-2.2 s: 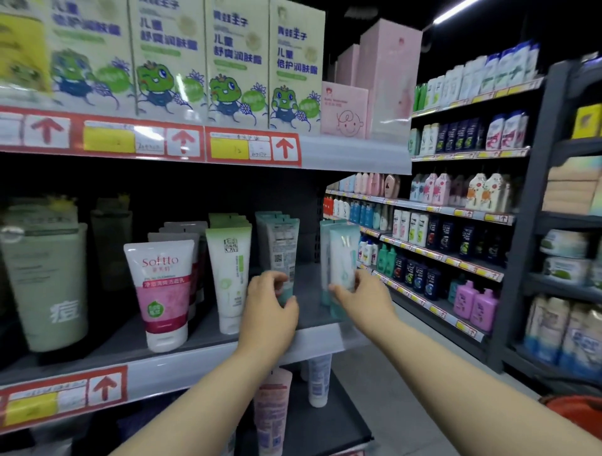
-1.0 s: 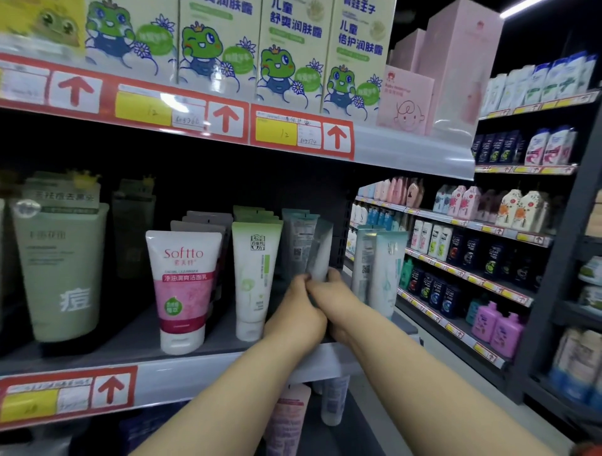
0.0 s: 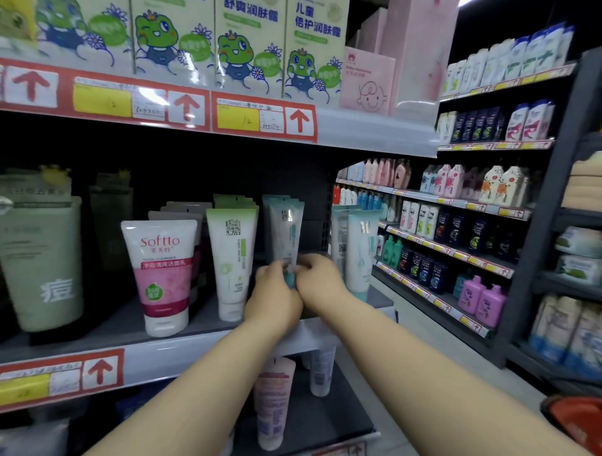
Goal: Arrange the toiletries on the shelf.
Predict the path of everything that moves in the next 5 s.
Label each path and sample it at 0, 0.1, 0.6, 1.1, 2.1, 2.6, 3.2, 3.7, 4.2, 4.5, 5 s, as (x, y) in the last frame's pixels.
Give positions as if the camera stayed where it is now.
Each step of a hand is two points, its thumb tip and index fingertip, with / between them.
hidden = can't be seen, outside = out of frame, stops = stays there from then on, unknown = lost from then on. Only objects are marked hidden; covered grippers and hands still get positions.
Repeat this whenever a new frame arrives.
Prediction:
teal and white tube: (361, 253) (361, 253) (353, 253) (287, 241) (286, 243) (286, 243) (286, 243) (286, 243) hidden hidden hidden
teal and white tube: (339, 243) (339, 243) (339, 243) (339, 243) (329, 254) (314, 250) (306, 246) (305, 245) (313, 248) stops
left hand: (295, 284)/(289, 259) (295, 284)/(299, 259) (288, 303)/(309, 283) (276, 274)/(273, 244) (277, 285)/(288, 260) (275, 292)/(289, 267) (251, 318)/(262, 274) (199, 350)/(221, 328) (154, 377)/(185, 320) outside outside
right hand: (295, 267)/(290, 264) (307, 269)/(304, 261) (333, 276)/(356, 268) (282, 267)/(293, 266) (312, 281)/(321, 265) (287, 287)/(311, 284) (278, 290)/(317, 277) (278, 299)/(300, 299) (194, 362)/(221, 290) outside/(15, 409) outside

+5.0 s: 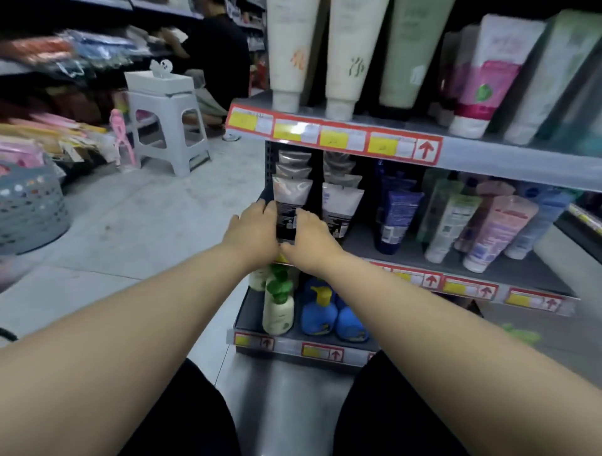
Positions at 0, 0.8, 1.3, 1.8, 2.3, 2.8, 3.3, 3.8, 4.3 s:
left hand: (277, 243)/(273, 215) (266, 213)/(276, 209) (277, 214)/(284, 190) (277, 216)/(277, 192) (272, 211)/(271, 200) (275, 207)/(289, 186) (272, 218)/(279, 205) (304, 234)/(309, 215) (338, 224)/(331, 207)
right hand: (280, 245)/(293, 221) (269, 219)/(281, 214) (282, 218)/(295, 192) (281, 218)/(286, 198) (282, 222)/(286, 196) (279, 213)/(288, 193) (279, 221)/(284, 206) (331, 226)/(340, 218) (342, 231)/(343, 220)

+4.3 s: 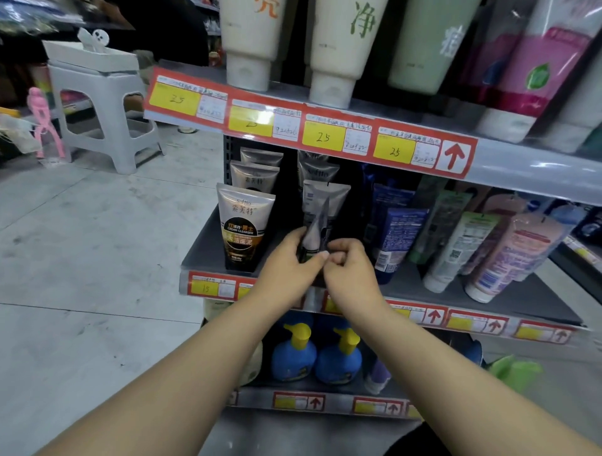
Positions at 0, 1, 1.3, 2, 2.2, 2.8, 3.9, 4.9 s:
dark blue Nivea Men tube: (391, 196) (391, 196) (391, 196) (391, 196) (391, 196) (391, 196) (391, 196) (385, 209)
left hand: (323, 251)/(313, 226) (329, 233)/(308, 207) (329, 234)/(309, 214) (320, 251)/(306, 230) (313, 264)/(309, 240) (380, 266)/(374, 236) (412, 232)/(387, 222) (366, 210)/(379, 219)
right hand: (328, 259)/(328, 244) (327, 251)/(316, 223) (316, 248)/(320, 213) (316, 259)/(318, 244) (308, 264)/(318, 243) (394, 256)/(416, 234) (380, 267)/(393, 235) (407, 222)/(385, 228)

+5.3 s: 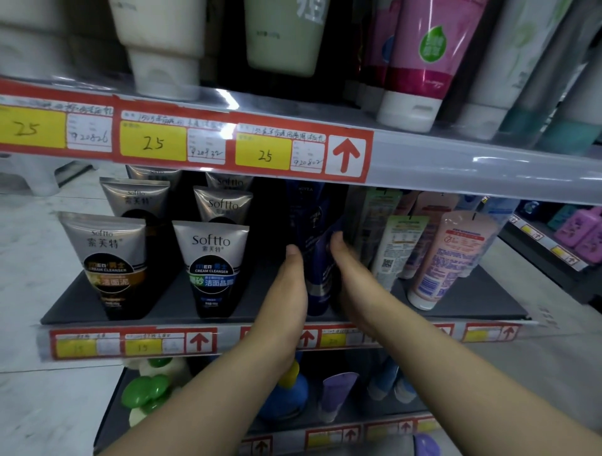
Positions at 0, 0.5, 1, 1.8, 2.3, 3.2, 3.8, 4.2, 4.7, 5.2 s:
green and white tube: (396, 252) (396, 252) (396, 252) (395, 254) (383, 259) (383, 259) (384, 257) (377, 259) (374, 258) (389, 264)
green and white tube: (375, 216) (375, 216) (375, 216) (375, 216) (375, 216) (375, 216) (375, 207) (379, 209) (385, 206) (385, 206)
left hand: (295, 244)/(317, 244) (297, 240)/(316, 250) (304, 304)/(321, 285) (383, 283)/(376, 250) (375, 284)/(365, 254) (405, 267)/(387, 241) (406, 267)/(379, 238) (400, 272)/(371, 249) (380, 282)/(367, 253) (383, 307)/(373, 273)
right hand: (323, 231)/(316, 230) (310, 279)/(311, 262) (309, 299)/(319, 274) (378, 284)/(396, 261) (366, 286)/(380, 269) (377, 258)/(380, 233) (373, 274)/(366, 252) (366, 275)/(359, 260) (366, 294)/(360, 256) (369, 304)/(377, 277)

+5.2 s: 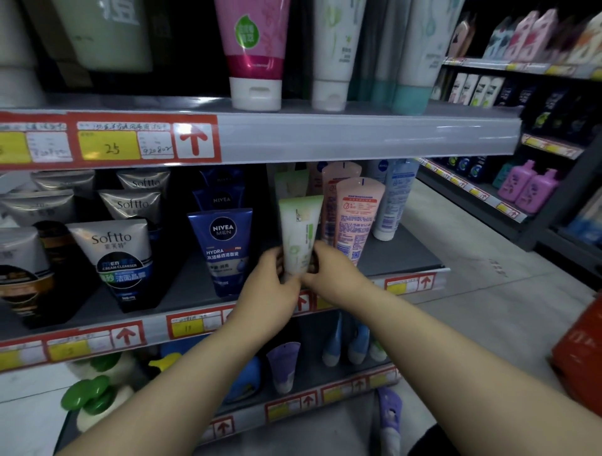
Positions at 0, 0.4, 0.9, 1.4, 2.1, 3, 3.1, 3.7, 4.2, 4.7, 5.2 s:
pink Nivea tube: (355, 219) (355, 219) (353, 222) (384, 223) (412, 221) (412, 221) (412, 221) (409, 221) (356, 226) (345, 230) (345, 230)
pink Nivea tube: (337, 183) (337, 183) (337, 183) (337, 183) (342, 199) (336, 200) (337, 199) (332, 174) stops
left hand: (297, 275)/(289, 247) (336, 269)/(342, 250) (362, 250)/(353, 221) (359, 250)/(357, 230) (352, 226)/(339, 212) (347, 233)/(336, 220) (348, 232)/(339, 221) (358, 239)/(352, 229) (360, 256)/(356, 232) (402, 258)/(389, 230) (399, 237)/(396, 211)
right hand: (290, 276)/(299, 251) (363, 244)/(379, 232) (357, 256)/(363, 228) (366, 250)/(384, 230) (344, 236)/(358, 220) (333, 228)/(334, 225) (337, 228)/(338, 222) (386, 248)/(411, 227) (348, 251)/(357, 242) (400, 251)/(400, 231) (383, 233)/(406, 211)

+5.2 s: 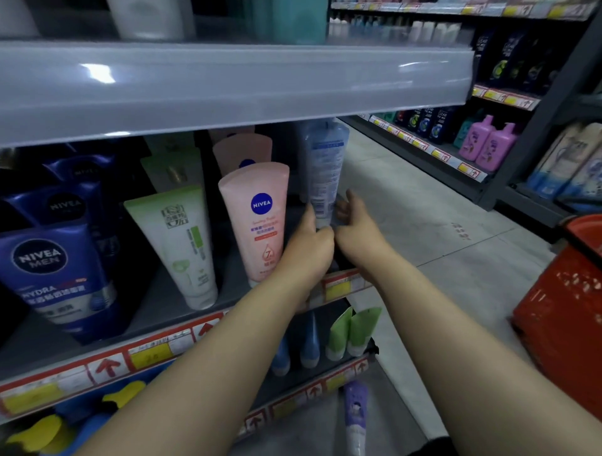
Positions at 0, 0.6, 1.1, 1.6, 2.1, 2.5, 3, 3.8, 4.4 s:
light blue Nivea tube: (325, 173) (365, 205) (351, 201) (353, 206) stops
purple cartoon tube with white cap: (356, 417) (356, 417) (356, 417) (356, 417) (356, 417) (355, 414) (354, 411) (310, 433) (267, 377)
left hand: (335, 226)/(332, 191) (342, 250)/(352, 217) (322, 262)/(333, 219) (317, 337)/(355, 292) (251, 443)/(284, 392) (283, 434)/(301, 405) (342, 442)/(346, 435) outside (195, 413)/(208, 356)
right hand: (320, 220)/(348, 189) (338, 247)/(352, 226) (331, 245)/(353, 224) (355, 290)/(363, 250) (308, 443)/(307, 397) (328, 445)/(325, 409) (351, 433)/(364, 418) outside (235, 413)/(254, 391)

